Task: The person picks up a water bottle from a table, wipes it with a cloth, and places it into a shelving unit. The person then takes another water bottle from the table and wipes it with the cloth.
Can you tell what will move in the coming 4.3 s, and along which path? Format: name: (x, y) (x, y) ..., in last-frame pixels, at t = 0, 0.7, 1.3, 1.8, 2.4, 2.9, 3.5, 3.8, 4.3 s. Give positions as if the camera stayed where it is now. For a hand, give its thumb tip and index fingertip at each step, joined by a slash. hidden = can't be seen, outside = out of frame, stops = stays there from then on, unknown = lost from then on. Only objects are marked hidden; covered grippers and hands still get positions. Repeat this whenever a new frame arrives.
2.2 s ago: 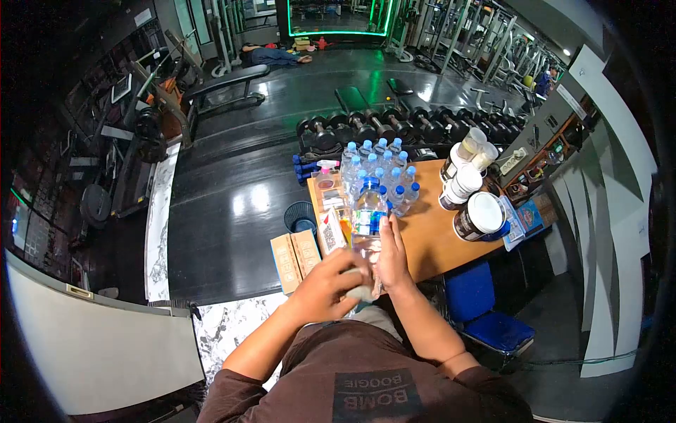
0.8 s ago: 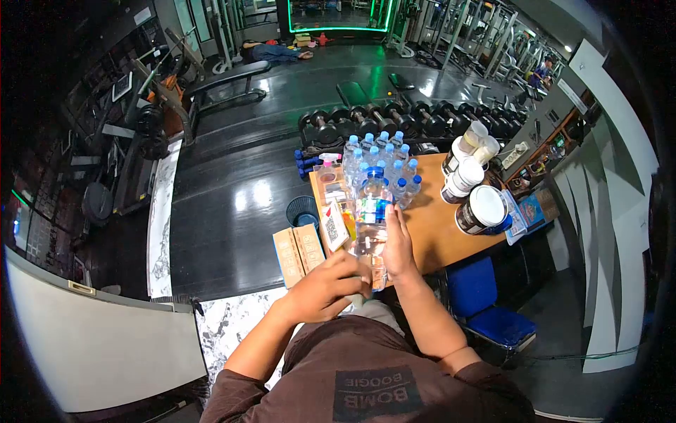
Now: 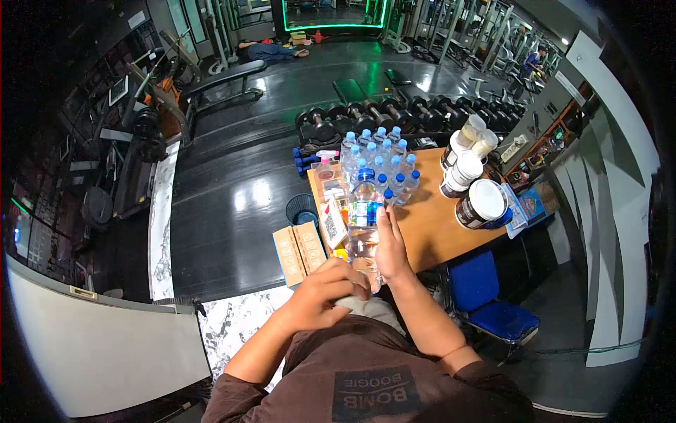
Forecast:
clear water bottle with blue cap: (364, 229) (361, 230) (361, 229) (360, 228) (372, 216) (415, 212) (432, 237) (437, 244) (446, 244)
small pale wiping cloth: (352, 300) (345, 301) (351, 282) (349, 264) (366, 257) (378, 231) (436, 190) (434, 203) (457, 201)
left hand: (346, 303)/(363, 294) (341, 300)/(355, 295) (346, 296)/(361, 287) (347, 275)/(360, 265) (361, 270)/(371, 259) (373, 243)/(380, 210) (422, 199)/(440, 182) (421, 222)/(441, 198) (444, 211)/(463, 190)
right hand: (384, 205)/(373, 197) (382, 204)/(366, 199) (379, 203)/(367, 198) (380, 200)/(364, 195) (393, 191)/(369, 190) (418, 200)/(403, 190) (440, 220)/(419, 200) (446, 223)/(426, 209) (461, 220)/(433, 212)

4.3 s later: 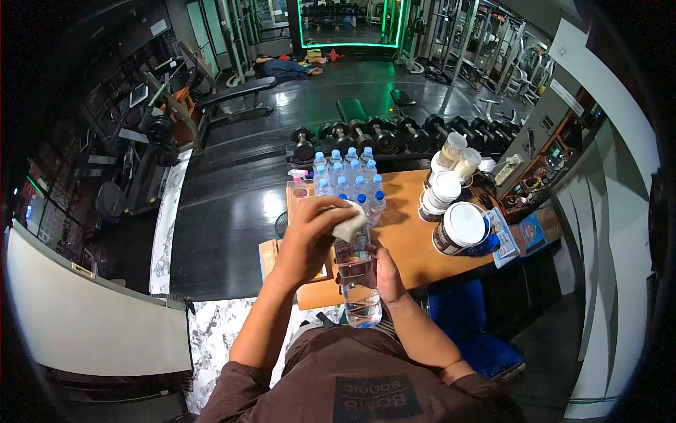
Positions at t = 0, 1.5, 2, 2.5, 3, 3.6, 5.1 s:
clear water bottle with blue cap: (357, 266) (378, 243) (375, 245) (371, 243) (378, 237) (378, 237) (380, 251)
small pale wiping cloth: (348, 221) (366, 289) (364, 262) (350, 245) (342, 277) (342, 288) (349, 216)
left hand: (336, 232)/(351, 210) (354, 297)/(379, 290) (352, 278)/(374, 261) (342, 259)/(358, 241) (339, 285)/(357, 276) (340, 294)/(356, 282) (339, 229)/(356, 201)
right hand: (374, 242)/(348, 233) (392, 229)/(378, 223) (389, 226)/(377, 214) (385, 223)/(375, 211) (391, 218)/(382, 209) (378, 224)/(378, 212) (400, 229)/(370, 231)

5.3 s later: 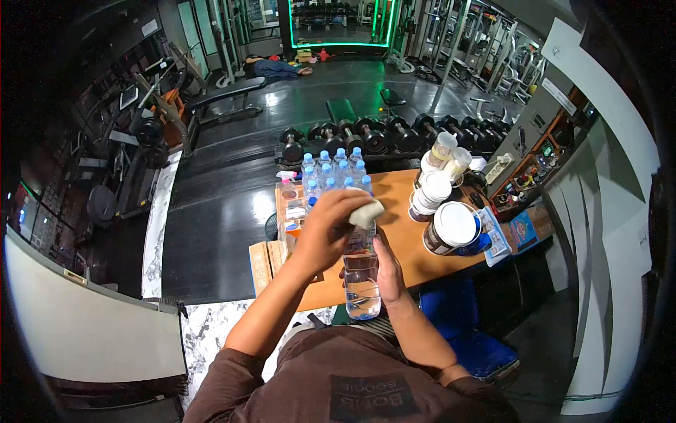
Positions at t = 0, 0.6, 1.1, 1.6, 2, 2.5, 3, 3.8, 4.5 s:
clear water bottle with blue cap: (361, 260) (364, 256) (370, 248) (374, 246) (367, 257) (379, 245) (377, 242) (385, 240) (385, 239)
small pale wiping cloth: (364, 215) (348, 217) (368, 271) (370, 274) (361, 244) (359, 278) (362, 297) (358, 293) (363, 279)
left hand: (354, 226)/(371, 198) (340, 231)/(351, 202) (351, 277)/(376, 259) (359, 285)/(377, 269) (350, 262)/(367, 234) (348, 288)/(369, 264) (352, 306)/(373, 287) (352, 309)/(374, 296) (357, 296)/(377, 281)
right hand: (383, 232)/(357, 232) (384, 232)/(361, 229) (390, 228)/(372, 222) (391, 227)/(375, 218) (385, 233)/(367, 228) (397, 222)/(382, 218) (397, 219)/(380, 212) (409, 217)/(391, 215) (406, 218)/(391, 216)

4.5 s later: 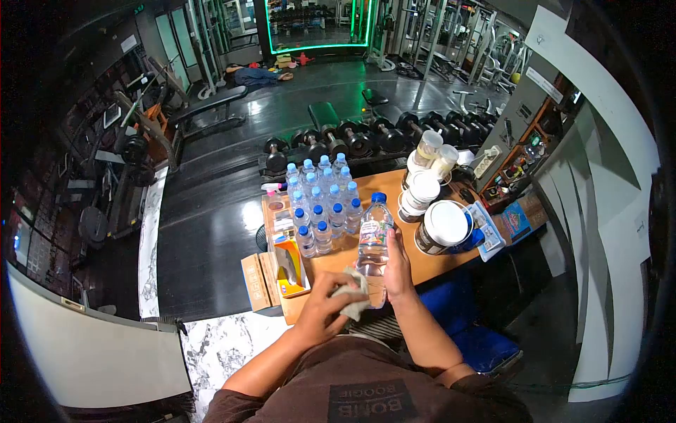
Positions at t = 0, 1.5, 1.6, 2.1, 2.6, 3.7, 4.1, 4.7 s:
clear water bottle with blue cap: (374, 251) (349, 267) (353, 265) (350, 267) (358, 264) (367, 263) (356, 266) (363, 253)
small pale wiping cloth: (354, 294) (340, 225) (347, 237) (344, 225) (345, 238) (359, 251) (346, 230) (349, 247)
left hand: (349, 311)/(368, 296) (335, 245)/(350, 218) (341, 260)/(356, 232) (331, 235)/(353, 211) (334, 253)/(354, 227) (352, 271)/(369, 253) (342, 245)/(357, 219) (340, 258)/(360, 231)
right hand: (393, 228)/(378, 227) (361, 243)/(341, 235) (366, 240)/(345, 232) (367, 246)/(341, 245) (378, 240)/(348, 238) (386, 241)/(364, 232) (378, 242)/(352, 238) (386, 232)/(364, 225)

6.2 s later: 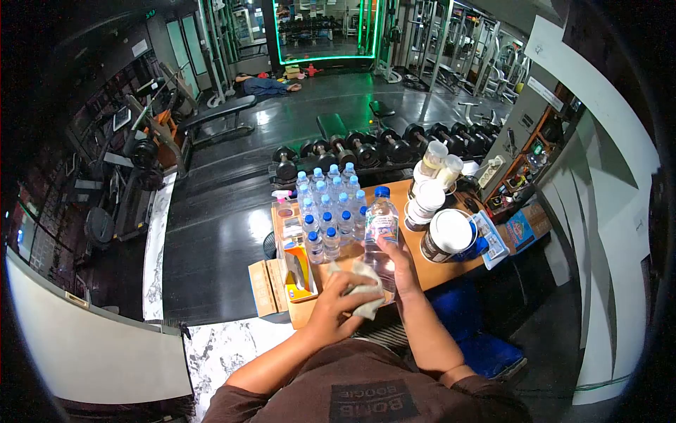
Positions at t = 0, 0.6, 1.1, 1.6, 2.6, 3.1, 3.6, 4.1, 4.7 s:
clear water bottle with blue cap: (381, 244) (365, 260) (372, 261) (364, 267) (377, 253) (377, 250) (371, 259) (367, 267) (363, 264)
small pale wiping cloth: (364, 289) (328, 215) (369, 242) (360, 231) (365, 288) (372, 289) (333, 232) (362, 231) (357, 219)
left hand: (358, 306)/(379, 289) (320, 227)/(330, 191) (356, 261)/(378, 241) (353, 254)/(372, 230) (351, 308)/(378, 294) (361, 314)/(384, 295) (324, 247)/(341, 217) (346, 248)/(373, 235) (346, 238)/(362, 213)
right hand: (382, 237)/(377, 223) (382, 243)/(353, 252) (392, 238)/(361, 248) (384, 247)/(354, 252) (393, 237)/(371, 237) (398, 234)/(369, 237) (386, 241)/(365, 240) (385, 245)/(357, 250) (381, 244)/(354, 245)

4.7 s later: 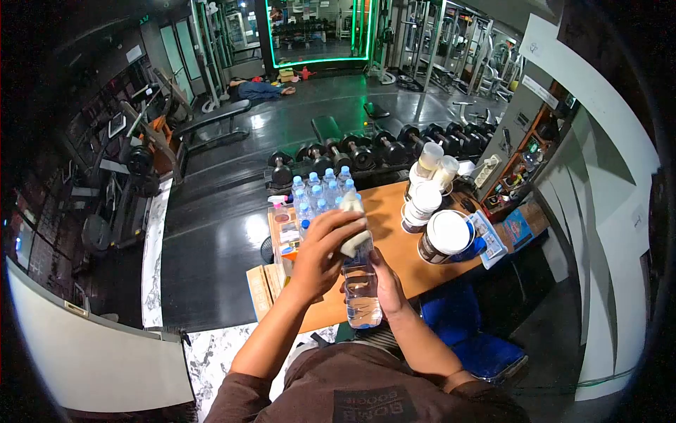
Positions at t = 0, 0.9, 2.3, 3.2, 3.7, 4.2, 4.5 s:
clear water bottle with blue cap: (360, 270) (370, 261) (383, 249) (367, 261) (370, 272) (360, 275) (368, 264)
small pale wiping cloth: (354, 225) (361, 266) (354, 295) (313, 232) (353, 241) (358, 244) (351, 260)
left hand: (343, 245)/(358, 219) (355, 287)/(375, 271) (346, 306)/(363, 299) (307, 247)/(318, 217) (341, 258)/(360, 243) (345, 259)/(364, 239) (345, 278)/(360, 265)
right hand: (378, 249)/(351, 251) (387, 243)/(367, 238) (399, 231)/(374, 234) (383, 241)/(357, 248) (386, 244)/(355, 258) (376, 252)/(348, 258) (387, 241)/(358, 250)

